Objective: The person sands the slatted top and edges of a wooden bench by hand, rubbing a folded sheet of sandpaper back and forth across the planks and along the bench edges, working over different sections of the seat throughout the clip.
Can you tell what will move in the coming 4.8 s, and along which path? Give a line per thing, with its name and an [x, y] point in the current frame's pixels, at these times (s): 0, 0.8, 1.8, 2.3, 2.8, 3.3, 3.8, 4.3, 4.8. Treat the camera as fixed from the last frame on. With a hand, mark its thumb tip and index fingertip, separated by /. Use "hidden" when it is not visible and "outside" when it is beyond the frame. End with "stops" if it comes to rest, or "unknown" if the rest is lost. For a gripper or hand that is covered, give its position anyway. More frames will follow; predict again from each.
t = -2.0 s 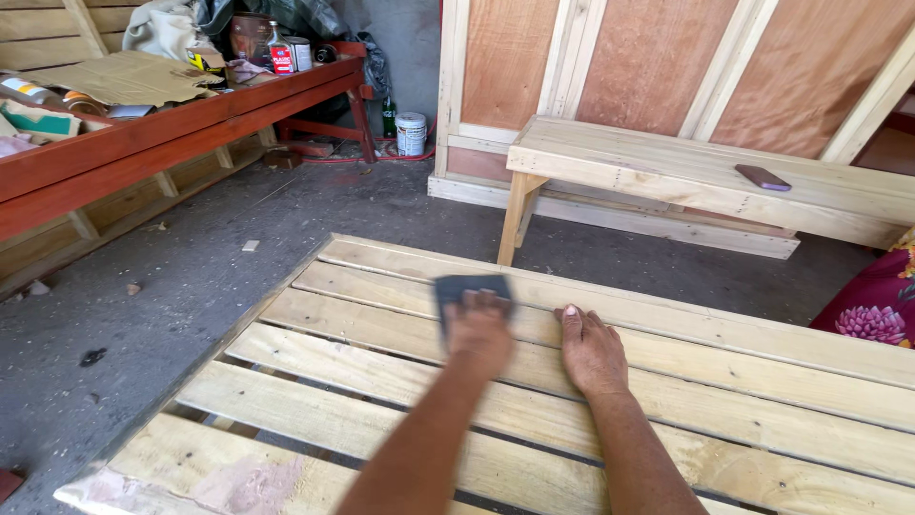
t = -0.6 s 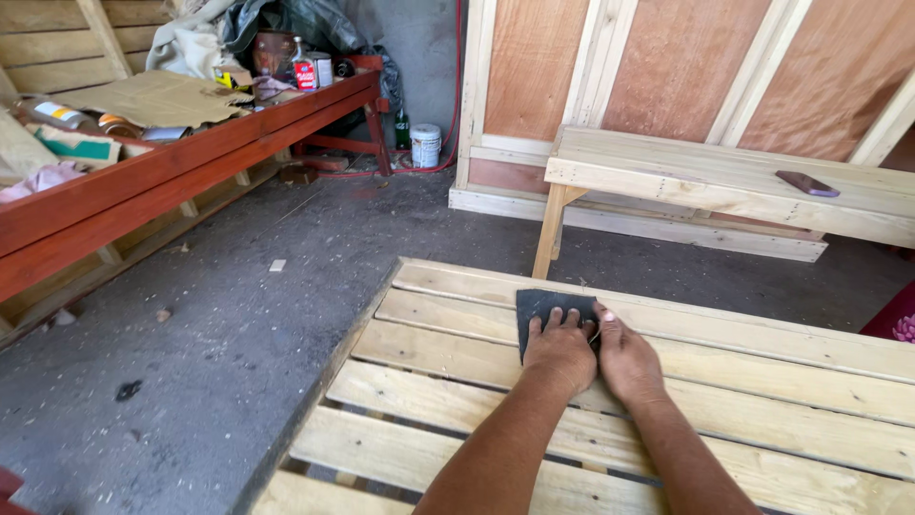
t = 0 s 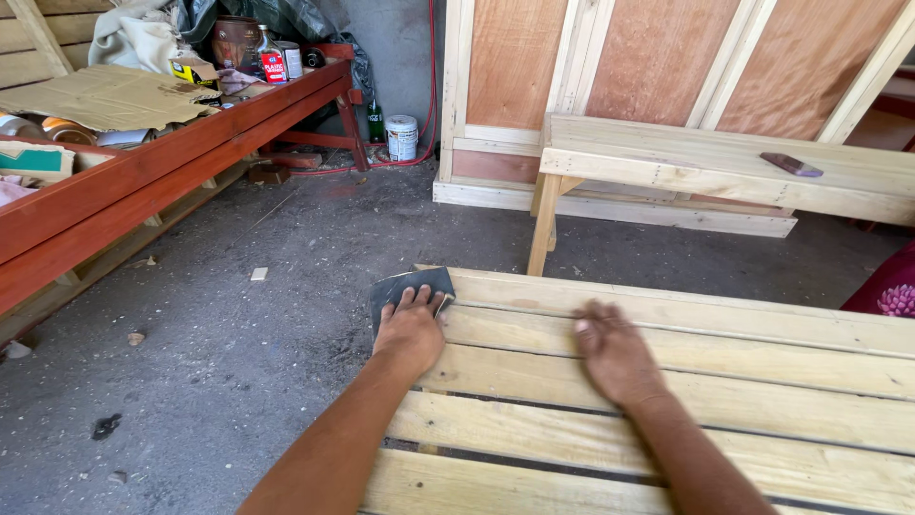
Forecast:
dark gray sandpaper sheet: [410, 298] [423, 277] [440, 273] [431, 280] [469, 276] [508, 274] [531, 279] [501, 276] [511, 274]
left hand: [444, 314]/[440, 291] [454, 301]/[454, 277] [470, 299]/[475, 269] [460, 299]/[465, 277] [459, 311]/[476, 301] [501, 302]/[525, 296] [525, 314]/[552, 311] [490, 310]/[516, 303] [497, 303]/[527, 303]
right hand: [577, 323]/[579, 309] [504, 334]/[512, 309] [548, 300]/[553, 285] [656, 321]/[650, 311] [673, 327]/[666, 318] [660, 336]/[648, 327] [636, 340]/[629, 332] [639, 331]/[630, 331] [654, 317]/[650, 301]

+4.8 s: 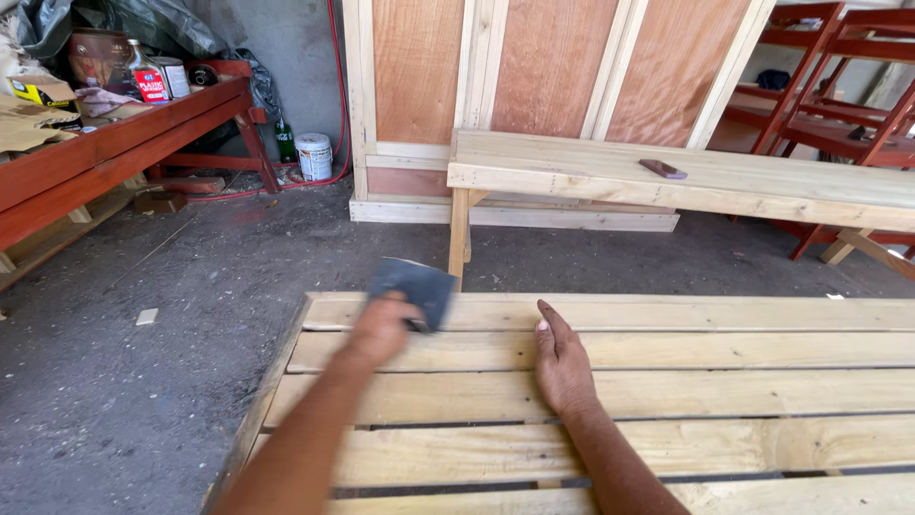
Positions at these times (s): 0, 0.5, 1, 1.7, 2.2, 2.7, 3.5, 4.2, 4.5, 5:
dark gray sandpaper sheet: [410, 292] [388, 291] [490, 295] [530, 297] [617, 299] [695, 302] [594, 300] [589, 302] [458, 300] [428, 298]
left hand: [398, 322]/[428, 319] [392, 319]/[419, 317] [501, 311]/[514, 314] [532, 327]/[555, 324] [628, 323]/[617, 304] [707, 333]/[714, 330] [593, 327]/[610, 322] [597, 312]/[593, 297] [444, 321]/[470, 321] [418, 331]/[444, 327]
right hand: [544, 320]/[543, 304] [550, 314]/[551, 295] [648, 317]/[647, 305] [748, 315]/[723, 315] [751, 319]/[723, 320] [796, 321]/[767, 322] [685, 319]/[667, 320] [647, 307]/[632, 312] [655, 311]/[641, 315] [553, 322]/[553, 323]

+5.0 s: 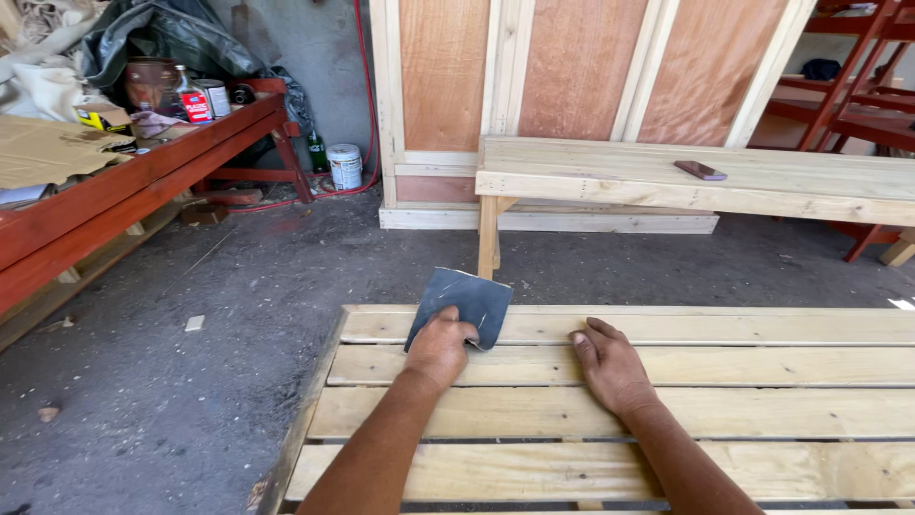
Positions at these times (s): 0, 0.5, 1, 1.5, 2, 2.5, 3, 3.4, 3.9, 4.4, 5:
dark gray sandpaper sheet: [460, 309] [466, 309] [371, 323] [407, 340] [454, 340] [471, 340] [447, 343] [509, 347] [481, 340] [506, 343] [359, 339]
left hand: [451, 343]/[477, 338] [450, 331]/[480, 328] [361, 355]/[377, 345] [390, 381]/[414, 378] [433, 374]/[457, 371] [445, 377]/[471, 375] [436, 385]/[470, 376] [506, 368]/[522, 353] [486, 378]/[508, 366] [516, 375]/[534, 361] [358, 376]/[377, 369]
right hand: [588, 334]/[587, 335] [579, 337]/[581, 334] [583, 336]/[585, 336] [591, 337]/[594, 334] [585, 342]/[584, 341] [583, 345]/[579, 342] [627, 347]/[629, 344] [633, 348]/[630, 341] stops

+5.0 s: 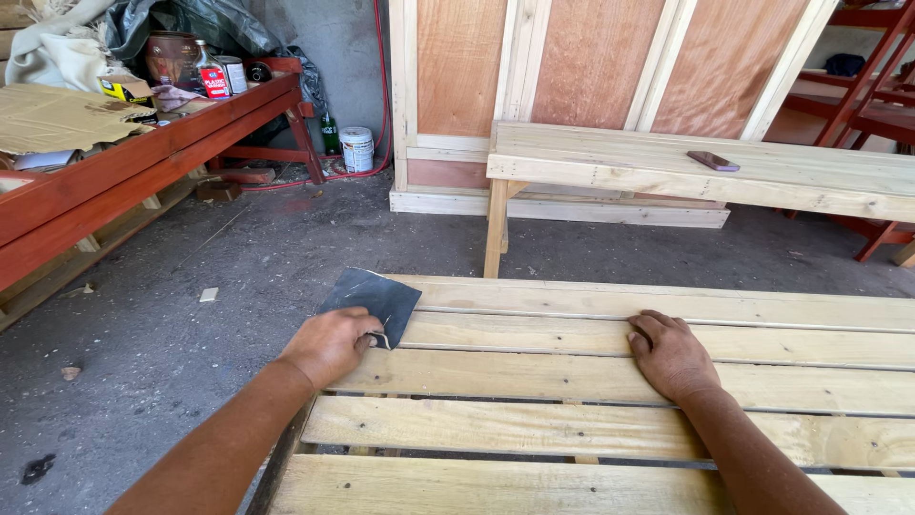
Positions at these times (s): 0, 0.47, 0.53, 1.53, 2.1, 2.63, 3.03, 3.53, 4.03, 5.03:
dark gray sandpaper sheet: [370, 306] [475, 312] [437, 309] [437, 313] [514, 316] [648, 327] [641, 326] [651, 325] [629, 322] [706, 330]
left hand: [368, 341]/[386, 336] [471, 348]/[499, 344] [431, 349]/[458, 342] [443, 348]/[460, 347] [529, 353]/[548, 346] [660, 360]/[666, 360] [655, 358]/[665, 355] [667, 359]/[686, 356] [639, 363]/[656, 360] [720, 370]/[734, 368]
right hand: [632, 333]/[634, 320] [637, 334]/[634, 321] [638, 332]/[632, 320] [641, 307]/[627, 305] [690, 301]/[663, 295] [742, 315]/[708, 307] [835, 328]/[794, 326] [834, 327]/[793, 326] [812, 332]/[788, 329] [829, 326]/[793, 323]

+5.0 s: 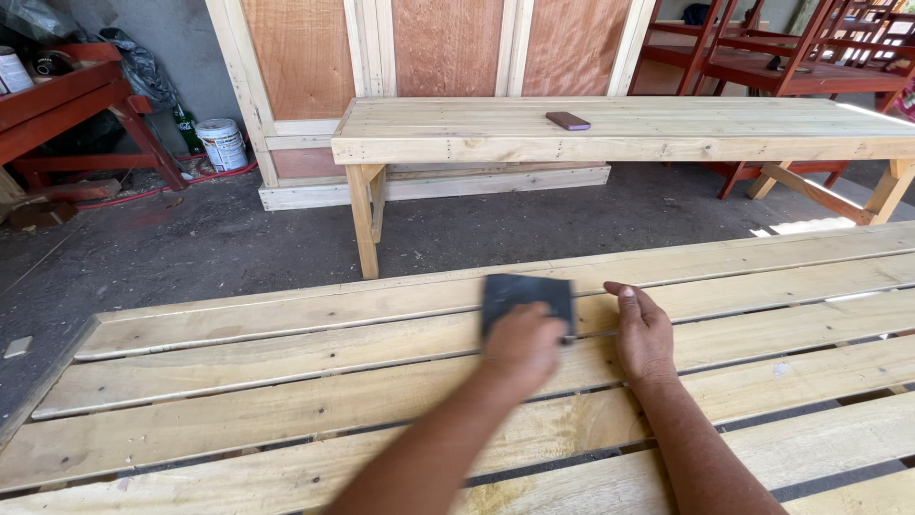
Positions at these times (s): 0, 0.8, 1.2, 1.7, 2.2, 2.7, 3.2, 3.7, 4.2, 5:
dark gray sandpaper sheet: [528, 306] [625, 295] [569, 300] [580, 299] [680, 289] [700, 287] [710, 287] [763, 279] [634, 293] [551, 302]
left hand: [542, 346]/[555, 342] [652, 328]/[652, 329] [595, 339]/[599, 341] [611, 337]/[617, 341] [717, 318]/[719, 319] [734, 317]/[737, 322] [747, 318]/[749, 317] [827, 299]/[821, 301] [661, 321]/[666, 323] [564, 339]/[583, 330]
right hand: [630, 286]/[608, 285] [711, 283]/[684, 279] [723, 280]/[693, 280] [761, 279]/[727, 275] [806, 283]/[766, 274] [858, 287]/[817, 282] [879, 289]/[842, 283] [889, 295]/[853, 283] [823, 310]/[790, 304] [797, 301]/[763, 302]

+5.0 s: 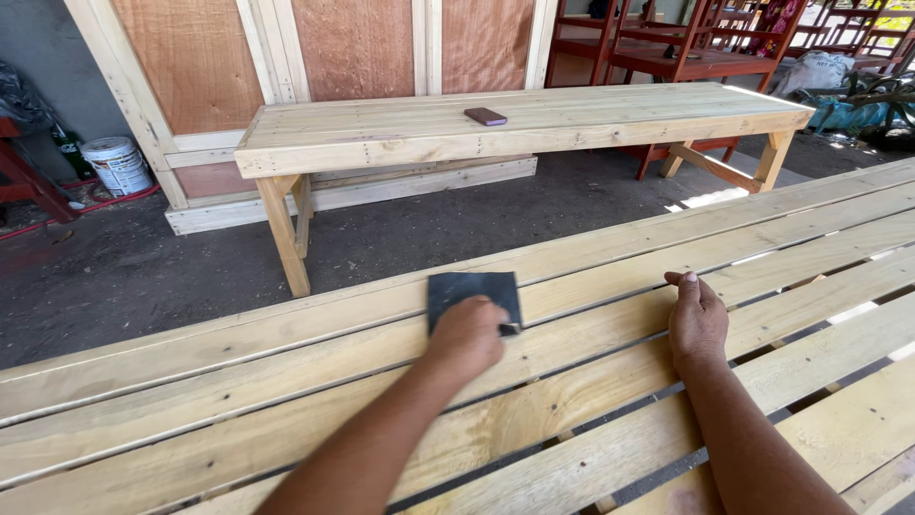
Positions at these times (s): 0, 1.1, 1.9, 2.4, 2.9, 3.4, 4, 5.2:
dark gray sandpaper sheet: [473, 302] [635, 265] [456, 303] [130, 384] [297, 348] [319, 338] [228, 359] [54, 457]
left hand: [490, 337]/[507, 326] [680, 289]/[674, 291] [486, 331]/[486, 328] [135, 434]/[160, 416] [298, 380]/[309, 362] [322, 367]/[343, 348] [229, 391]/[250, 365] [57, 494]/[89, 482]
right hand: [694, 274]/[668, 277] [714, 254]/[680, 249] [488, 300]/[465, 295] [438, 316]/[438, 308] [380, 338]/[379, 331] [369, 359]/[376, 351] [371, 358]/[386, 346] [383, 350]/[392, 342]

